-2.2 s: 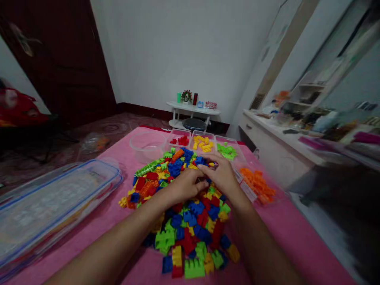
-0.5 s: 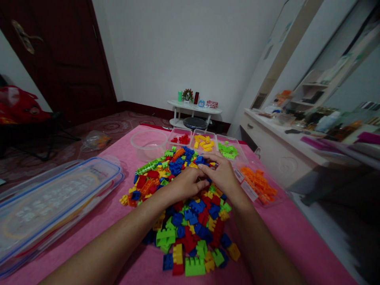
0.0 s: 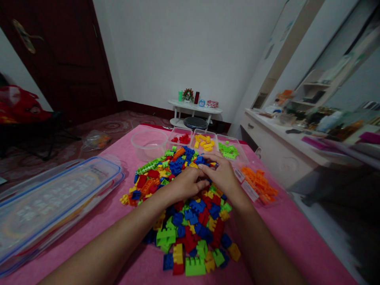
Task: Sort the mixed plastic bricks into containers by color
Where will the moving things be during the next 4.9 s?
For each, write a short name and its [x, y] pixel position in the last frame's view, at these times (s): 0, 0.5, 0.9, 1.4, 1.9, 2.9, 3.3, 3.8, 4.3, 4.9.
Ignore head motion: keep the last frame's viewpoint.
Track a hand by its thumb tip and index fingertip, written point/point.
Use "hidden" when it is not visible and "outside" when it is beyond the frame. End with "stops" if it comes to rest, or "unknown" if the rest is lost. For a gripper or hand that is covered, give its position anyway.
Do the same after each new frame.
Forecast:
blue brick cluster: [201, 160] [201, 160] [201, 160] [201, 160] [201, 160] [201, 160] [201, 160] [212, 156] hidden hidden
left hand: [208, 183]/[209, 186] [208, 183]/[210, 186] [207, 184]/[210, 186] [207, 184]/[208, 188] [207, 184]/[207, 188] [206, 184]/[207, 188] [206, 184]/[208, 189] [204, 170]/[209, 170] [179, 142]/[179, 139] [127, 129]/[121, 125]
right hand: [201, 165]/[200, 157] [201, 165]/[199, 158] [201, 165]/[199, 158] [201, 165]/[199, 159] [201, 165]/[199, 159] [201, 165]/[199, 159] [201, 165]/[199, 159] [218, 152]/[214, 149] [196, 176]/[197, 169] [190, 169]/[191, 164]

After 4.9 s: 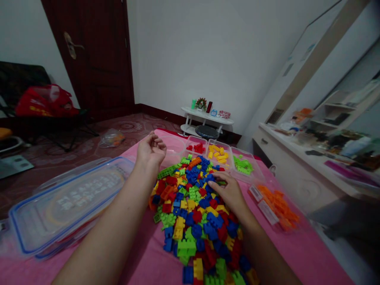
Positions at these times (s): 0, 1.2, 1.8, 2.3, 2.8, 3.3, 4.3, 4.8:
handful of blue bricks: hidden hidden hidden hidden [208, 176] [187, 147] [167, 157] [167, 157]
left hand: [158, 137]/[153, 132] [160, 136]/[156, 132] [195, 182]/[195, 173] [193, 186]/[193, 175] [209, 158]/[218, 173] [192, 140]/[191, 141] [212, 167]/[207, 161] [207, 177]/[207, 171]
right hand: [210, 181]/[210, 175] [210, 170]/[208, 168] [213, 190]/[207, 183] [200, 203]/[199, 199] [215, 175]/[214, 166] [240, 167]/[235, 164] [249, 166]/[243, 166] [225, 187]/[220, 178]

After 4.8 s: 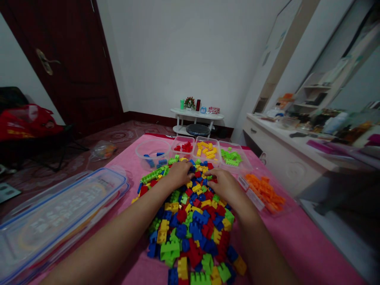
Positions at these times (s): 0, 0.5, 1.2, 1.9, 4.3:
left hand: [193, 175]/[192, 169] [187, 183]/[190, 179] [190, 186]/[192, 185] [196, 167]/[195, 165] unknown
right hand: [210, 182]/[205, 174] [208, 181]/[205, 176] [206, 183]/[205, 181] [203, 179]/[203, 176] [200, 171]/[194, 171]

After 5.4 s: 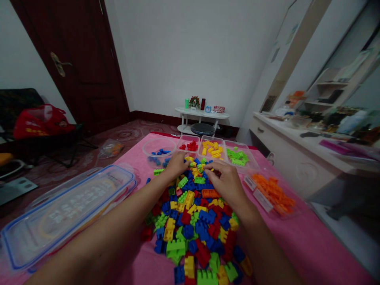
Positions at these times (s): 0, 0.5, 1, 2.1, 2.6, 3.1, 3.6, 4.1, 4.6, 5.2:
bunch of green bricks: hidden hidden hidden [181, 184] [188, 181] [192, 178] [198, 177] [202, 164] [203, 164] [214, 155]
left hand: [190, 161]/[188, 153] [196, 159]/[196, 161] [181, 165]/[182, 164] [162, 171]/[162, 172] [186, 168]/[188, 166] [177, 171]/[178, 168] [196, 185]/[197, 170] [199, 161]/[199, 167] [206, 165]/[203, 157] [204, 174]/[205, 169]
right hand: [208, 170]/[202, 170] [207, 170]/[202, 170] [205, 172]/[200, 172] [206, 183]/[203, 180] [207, 182]/[204, 179] [205, 183]/[202, 180] [203, 182]/[199, 173] [213, 165]/[211, 158] [204, 167]/[203, 158] [212, 162]/[216, 154]

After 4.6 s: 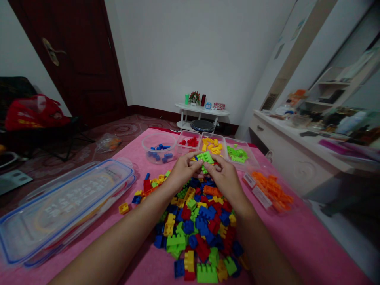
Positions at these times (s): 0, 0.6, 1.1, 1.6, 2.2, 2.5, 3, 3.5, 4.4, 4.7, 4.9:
bunch of green bricks: [205, 160] [217, 151] [234, 141] [235, 146] [236, 153] stops
long orange brick: [212, 191] [212, 191] [212, 191] [212, 191] [212, 191] [210, 190] [206, 174] [264, 162] [268, 185] stops
left hand: [208, 161]/[205, 154] [205, 170]/[206, 165] [204, 176]/[204, 176] [202, 174]/[202, 176] [198, 173]/[202, 171] [201, 169]/[204, 168] [198, 155]/[202, 156] [203, 162]/[204, 164] [186, 186]/[192, 185] [181, 176]/[188, 173] [181, 173]/[187, 172]
right hand: [206, 163]/[204, 154] [214, 159]/[218, 150] [231, 144]/[234, 142] [220, 152]/[219, 149] [217, 184]/[208, 175] [215, 187]/[210, 179] [208, 178]/[206, 173] [258, 164]/[261, 157] [208, 188]/[205, 181] [196, 192]/[191, 185] [191, 198]/[181, 186]

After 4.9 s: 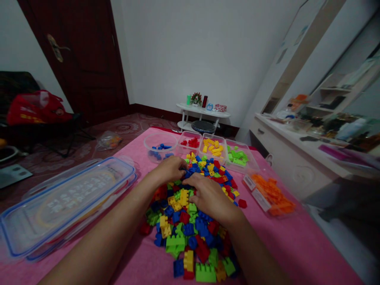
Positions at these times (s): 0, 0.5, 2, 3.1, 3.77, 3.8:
left hand: [182, 173]/[188, 173] [202, 161]/[204, 168] [170, 175]/[169, 171] [199, 158]/[200, 161] unknown
right hand: [191, 198]/[182, 186] [200, 173]/[198, 166] [203, 190]/[199, 180] [206, 178]/[202, 169] [211, 165]/[207, 159] [211, 165]/[207, 159]

